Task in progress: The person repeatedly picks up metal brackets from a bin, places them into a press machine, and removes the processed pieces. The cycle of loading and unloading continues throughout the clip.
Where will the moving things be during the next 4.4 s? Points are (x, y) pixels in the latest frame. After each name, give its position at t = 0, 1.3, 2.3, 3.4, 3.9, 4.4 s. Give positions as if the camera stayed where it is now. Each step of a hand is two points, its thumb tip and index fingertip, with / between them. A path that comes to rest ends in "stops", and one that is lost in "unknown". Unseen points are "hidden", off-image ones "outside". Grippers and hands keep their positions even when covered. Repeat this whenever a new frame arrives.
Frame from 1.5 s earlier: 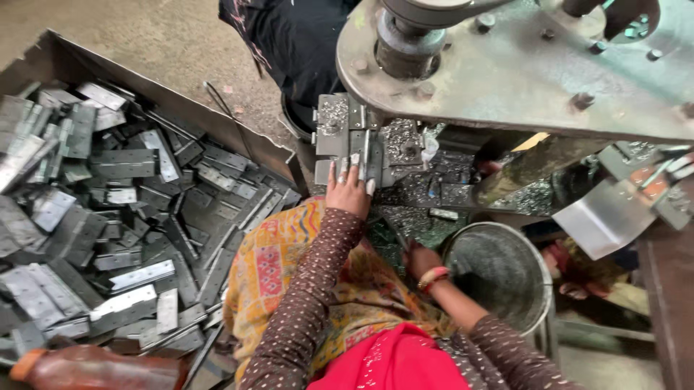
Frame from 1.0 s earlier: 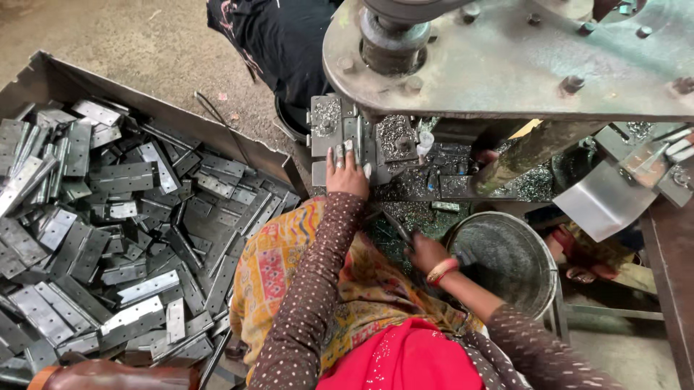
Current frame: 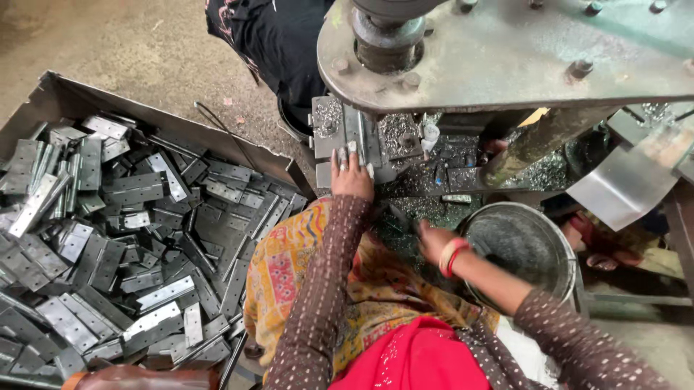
steel butt hinge: (361, 139) (360, 133) (379, 173) (362, 150) (365, 146) (363, 138)
metal press lever handle: (408, 222) (406, 219) (418, 210) (412, 212) (412, 230) (411, 224)
left hand: (367, 174)/(362, 171) (367, 162)/(365, 152) (375, 192)/(372, 185) (377, 177)/(359, 161) (375, 180)/(364, 174) (367, 168)/(361, 163)
right hand: (418, 241)/(426, 228) (411, 235)/(422, 227) (423, 194)/(434, 185) (412, 228)/(426, 217) (414, 241)/(423, 235) (412, 238)/(425, 233)

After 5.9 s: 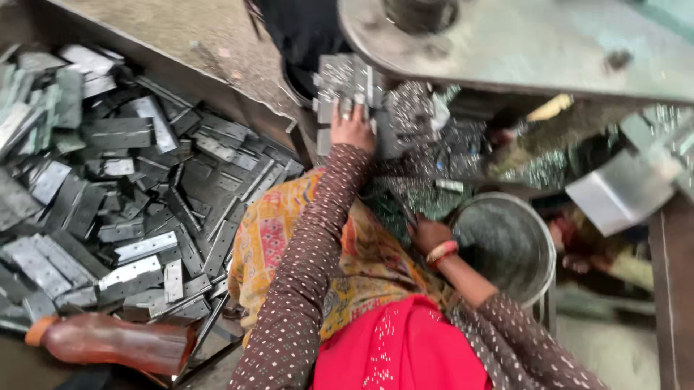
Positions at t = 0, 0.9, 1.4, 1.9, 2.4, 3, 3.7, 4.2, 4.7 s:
steel butt hinge: hidden hidden hidden hidden hidden (361, 146) (372, 130) stops
metal press lever handle: (406, 212) (428, 199) (425, 200) (430, 200) (424, 205) (411, 203) (413, 216) (414, 200) (410, 215)
left hand: (373, 121)/(368, 117) (245, 183)/(238, 179) (160, 274)/(164, 263) (176, 258)/(170, 249) (196, 236)/(201, 227) (356, 184)/(354, 174) (375, 171)/(369, 163) (371, 172)/(364, 165) (367, 164)/(362, 160)
right hand: (409, 225)/(418, 218) (421, 215)/(440, 211) (421, 212)/(439, 209) (424, 214)/(439, 211) (417, 217)/(433, 215) (407, 219)/(426, 212) (409, 228)/(424, 224) (411, 222)/(427, 214) (408, 227)/(420, 217)

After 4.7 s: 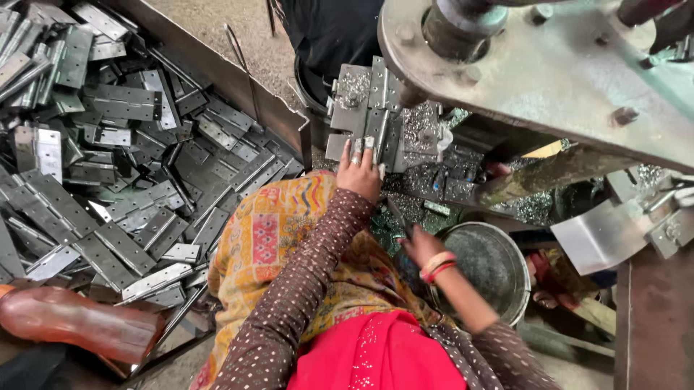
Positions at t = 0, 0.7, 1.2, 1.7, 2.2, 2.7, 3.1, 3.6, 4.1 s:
steel butt hinge: (382, 132) (385, 116) (386, 108) (387, 96) (385, 94) (382, 136) (387, 171) (366, 126) (378, 133)
metal press lever handle: (404, 224) (410, 213) (401, 224) (400, 218) (398, 228) (410, 211) (413, 216) (413, 216) (405, 215)
left hand: (376, 166)/(371, 162) (387, 171)/(375, 151) (390, 148)/(380, 146) (386, 149)/(380, 147) (382, 132)/(377, 135) (377, 185)/(378, 170) (397, 178)/(387, 168) (360, 153)/(352, 144) (377, 167)/(371, 157)
right hand: (401, 235)/(413, 227) (403, 233)/(418, 224) (402, 236)/(417, 230) (397, 238)/(410, 233) (399, 241)/(409, 235) (418, 200)/(432, 192) (433, 196)/(446, 188) (429, 197)/(440, 191) (402, 220)/(422, 208)

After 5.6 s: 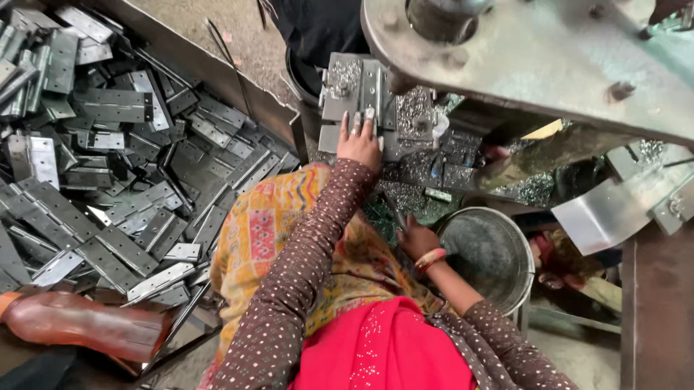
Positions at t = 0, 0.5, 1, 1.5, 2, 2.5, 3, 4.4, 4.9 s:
steel butt hinge: hidden hidden (161, 240) (157, 220) (283, 135) (372, 144) (379, 131) (378, 115) (382, 108)
metal press lever handle: (398, 218) (396, 225) (417, 206) (413, 205) (410, 206) (406, 205) (406, 211) (399, 221) (408, 211)
left hand: (375, 151)/(371, 148) (374, 132)/(369, 131) (224, 176)/(222, 178) (168, 228)/(167, 220) (262, 139)/(260, 116) (370, 167)/(356, 163) (378, 158)/(370, 150) stops
right hand: (397, 239)/(409, 228) (401, 235)/(412, 228) (411, 217)/(429, 212) (406, 216)/(422, 206) (405, 217)/(421, 208) (400, 221)/(417, 214) (404, 226)/(418, 218) (400, 234)/(412, 229) (402, 231)/(418, 222)

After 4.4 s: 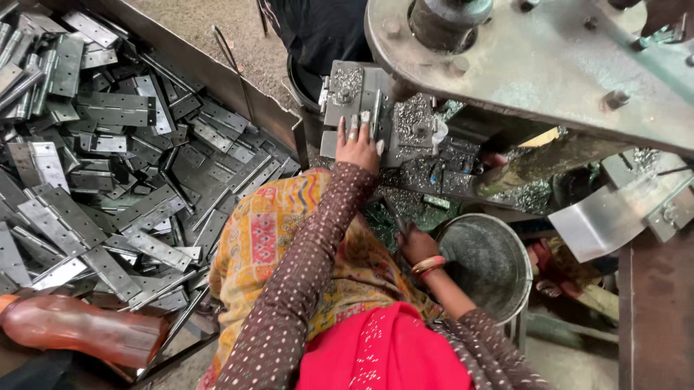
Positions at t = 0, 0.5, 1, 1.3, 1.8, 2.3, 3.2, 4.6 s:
steel butt hinge: (376, 114) (381, 106) (379, 99) (375, 98) (377, 149) (382, 130) (377, 129) (382, 94)
left hand: (375, 150)/(371, 146) (378, 154)/(373, 150) (376, 142)/(369, 145) (373, 133)/(368, 133) (375, 185)/(373, 172) (392, 143)/(384, 137) (372, 161)/(366, 148) (375, 150)/(373, 145)
right hand: (398, 234)/(410, 228) (400, 230)/(416, 222) (399, 231)/(415, 222) (394, 237)/(405, 230) (413, 201)/(428, 191) (414, 202)/(431, 191) (394, 228)/(410, 215) (395, 238)/(406, 224)

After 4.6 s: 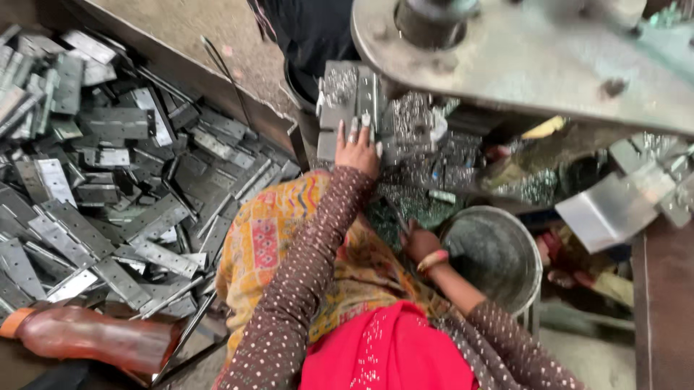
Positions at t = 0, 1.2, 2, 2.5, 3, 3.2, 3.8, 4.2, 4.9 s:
steel butt hinge: (65, 231) (65, 231) (65, 231) (77, 243) (297, 155) (358, 148) (371, 143) (373, 131) (376, 117)
metal press lever handle: (400, 221) (394, 231) (408, 203) (409, 202) (409, 214) (407, 215) (397, 234) (407, 217) (409, 219)
left hand: (373, 156)/(370, 151) (369, 142)/(368, 128) (116, 285)/(112, 286) (137, 280)/(124, 276) (284, 173)/(269, 152) (364, 177)/(347, 167) (373, 173)/(363, 158) (376, 161)/(366, 148) (378, 158)/(371, 154)
right hand: (399, 242)/(409, 227) (397, 240)/(409, 231) (414, 207)/(426, 199) (413, 208)/(426, 200) (401, 219)/(414, 209) (401, 223)/(414, 213) (397, 245)/(407, 237) (402, 238)/(418, 226) (403, 238)/(417, 228)

